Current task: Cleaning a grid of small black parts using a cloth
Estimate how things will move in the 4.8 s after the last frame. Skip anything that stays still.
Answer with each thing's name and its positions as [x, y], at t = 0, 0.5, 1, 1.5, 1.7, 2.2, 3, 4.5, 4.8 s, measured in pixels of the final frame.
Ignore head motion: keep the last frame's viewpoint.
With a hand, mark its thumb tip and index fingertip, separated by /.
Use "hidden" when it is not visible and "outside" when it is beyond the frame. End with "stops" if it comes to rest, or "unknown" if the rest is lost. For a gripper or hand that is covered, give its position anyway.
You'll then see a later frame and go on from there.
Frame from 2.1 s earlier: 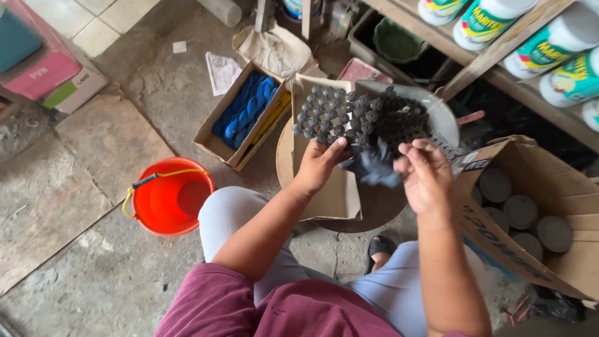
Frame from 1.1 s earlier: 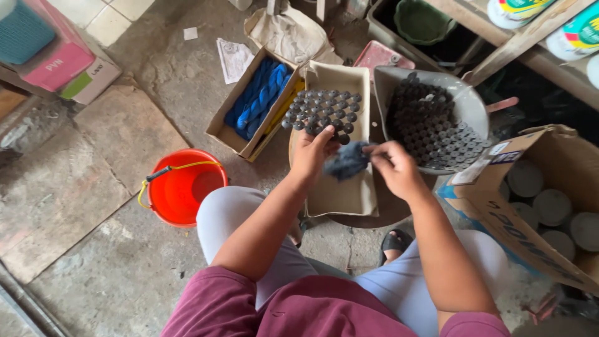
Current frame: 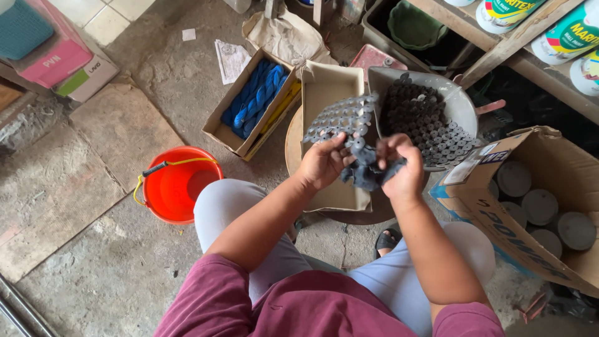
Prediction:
grid of small black round parts: [343, 122] [358, 126] [313, 99] [331, 106] [332, 107] [311, 106] [341, 125] stops
dark blue-grey cloth: [368, 168] [360, 184] [345, 136] [357, 151] [360, 143] [340, 152] [376, 167] [367, 172] [375, 175]
left hand: [346, 134]/[346, 136] [352, 141]/[356, 142] [316, 111]/[321, 114] [335, 119]/[337, 122] [336, 117]/[340, 121] [326, 121]/[325, 115] [353, 150]/[357, 146] stops
right hand: [401, 147]/[391, 148] [358, 176]/[347, 167] [351, 172]/[351, 166] [322, 177]/[331, 166] [323, 168]/[329, 168] [365, 166]/[368, 154] [378, 152]/[376, 143] [386, 157]/[372, 156] [387, 154]/[375, 151]

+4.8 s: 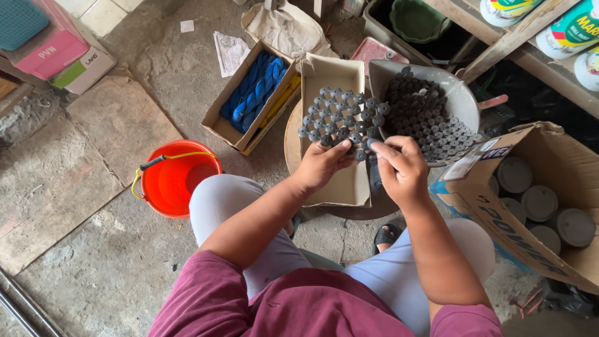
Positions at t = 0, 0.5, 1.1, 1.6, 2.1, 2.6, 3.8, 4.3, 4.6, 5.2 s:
grid of small black round parts: [343, 120] [342, 119] [337, 118] [343, 119] [343, 126] [340, 121] [346, 127] [347, 128] [348, 131] [351, 133]
dark blue-grey cloth: [373, 170] [371, 178] [363, 181] [361, 182] [360, 181] [374, 177] [371, 176] [378, 181] [363, 177] [365, 175]
left hand: [350, 141]/[352, 142] [348, 142]/[350, 144] [346, 137]/[349, 137] [348, 144]/[349, 144] [356, 150]/[354, 141] [351, 146]/[348, 139] [359, 150]/[357, 147] [360, 150]/[357, 148] [361, 152]/[357, 151] [362, 157]/[359, 160]
right hand: [386, 149]/[373, 146] [377, 154]/[363, 155] [380, 160]/[365, 161] [395, 157]/[381, 154] [385, 152]/[374, 148] [396, 153]/[380, 150] [382, 151]/[369, 141] [387, 154]/[369, 147] [378, 153]/[365, 147] [378, 154]/[362, 153]

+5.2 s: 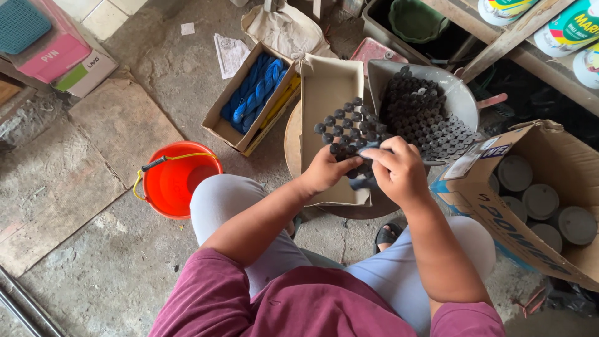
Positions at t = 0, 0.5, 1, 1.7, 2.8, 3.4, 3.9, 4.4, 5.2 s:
grid of small black round parts: [351, 132] [352, 134] [355, 139] [353, 138] [356, 143] [356, 149] [361, 146] [341, 125] [356, 166]
dark blue-grey cloth: [365, 174] [368, 174] [375, 180] [373, 176] [376, 182] [379, 185] [395, 175] [395, 176] [389, 177]
left hand: [362, 156]/[359, 160] [366, 160]/[363, 158] [366, 165]/[365, 164] [363, 163]/[363, 167] [363, 167]/[362, 159] [367, 173]/[368, 172] [361, 170]/[360, 164] [341, 153]/[340, 144] [359, 154]/[366, 153]
right hand: [378, 153]/[362, 151] [383, 152]/[366, 150] [386, 152]/[374, 141] [377, 153]/[361, 151] [377, 152]/[361, 139] [382, 149]/[369, 134] [411, 149]/[405, 136] [408, 151]/[405, 133] [387, 151]/[384, 140]

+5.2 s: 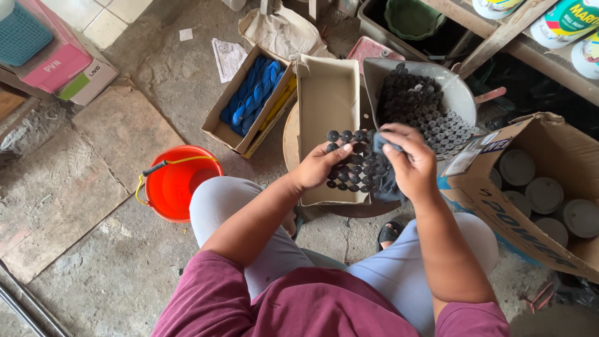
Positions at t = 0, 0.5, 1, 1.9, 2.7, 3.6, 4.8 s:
grid of small black round parts: [353, 162] [349, 170] [348, 172] [353, 172] [353, 170] [354, 176] [364, 180]
dark blue-grey cloth: [386, 172] [366, 160] [367, 162] [382, 181] [404, 182] [387, 180] [401, 176]
right hand: [383, 147]/[379, 135] [363, 154]/[355, 145] [365, 154]/[356, 145] [384, 148]/[372, 137] [399, 149]/[388, 142] [391, 159]/[377, 151] [401, 149]/[404, 145]

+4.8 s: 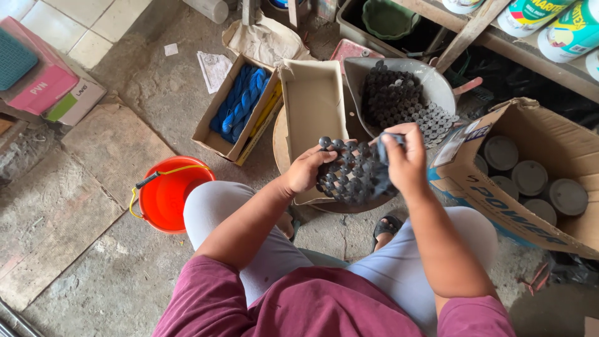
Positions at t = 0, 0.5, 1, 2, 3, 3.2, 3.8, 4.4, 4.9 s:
grid of small black round parts: [350, 170] [347, 171] [347, 172] [349, 172] [341, 162] [341, 163] [342, 164] [345, 167] [338, 160]
dark blue-grey cloth: [386, 164] [379, 173] [385, 174] [390, 167] [375, 182] [378, 175] [374, 172] [376, 184] [389, 181]
left hand: [341, 151]/[351, 146] [344, 155]/[354, 151] [342, 153]/[353, 151] [340, 151]/[352, 142] [332, 145]/[341, 135] [327, 144]/[336, 135] [331, 146]/[340, 136] [333, 150]/[341, 142] [324, 144]/[330, 135]
right hand: [383, 138]/[385, 134] [375, 140]/[377, 137] [372, 149]/[373, 146] [384, 132]/[388, 132] [366, 149]/[370, 144] [366, 147]/[368, 144] [366, 152]/[366, 147] [368, 148]/[376, 144] [394, 143]/[399, 141]

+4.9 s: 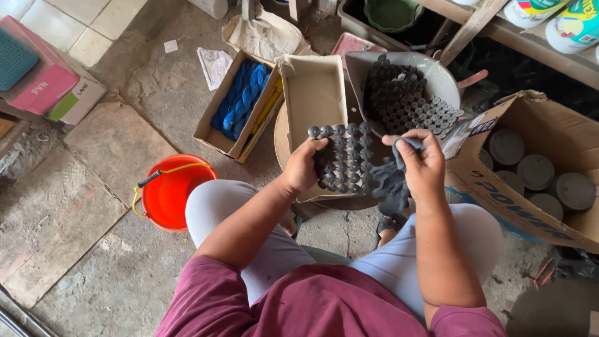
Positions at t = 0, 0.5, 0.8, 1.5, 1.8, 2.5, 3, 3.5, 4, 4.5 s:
grid of small black round parts: [342, 158] [351, 169] [354, 171] [353, 167] [349, 162] [345, 163] stops
dark blue-grey cloth: [393, 180] [380, 178] [389, 189] [396, 183] [387, 181] [381, 187] [377, 186] [385, 184] [376, 187] [390, 182]
left hand: [326, 142]/[333, 133] [348, 152]/[354, 152] [348, 150]/[353, 148] [341, 142]/[347, 144] [337, 138]/[341, 141] [333, 140]/[340, 135] [332, 135]/[337, 137] [331, 140]/[337, 138] stops
right hand: [398, 141]/[404, 139] [365, 153]/[372, 147] [376, 152]/[385, 148] [384, 148]/[395, 147] [379, 150]/[391, 148] [378, 154]/[389, 148] [366, 155]/[375, 150] [375, 156]/[383, 146] [366, 154]/[377, 150] [388, 142]/[393, 138]

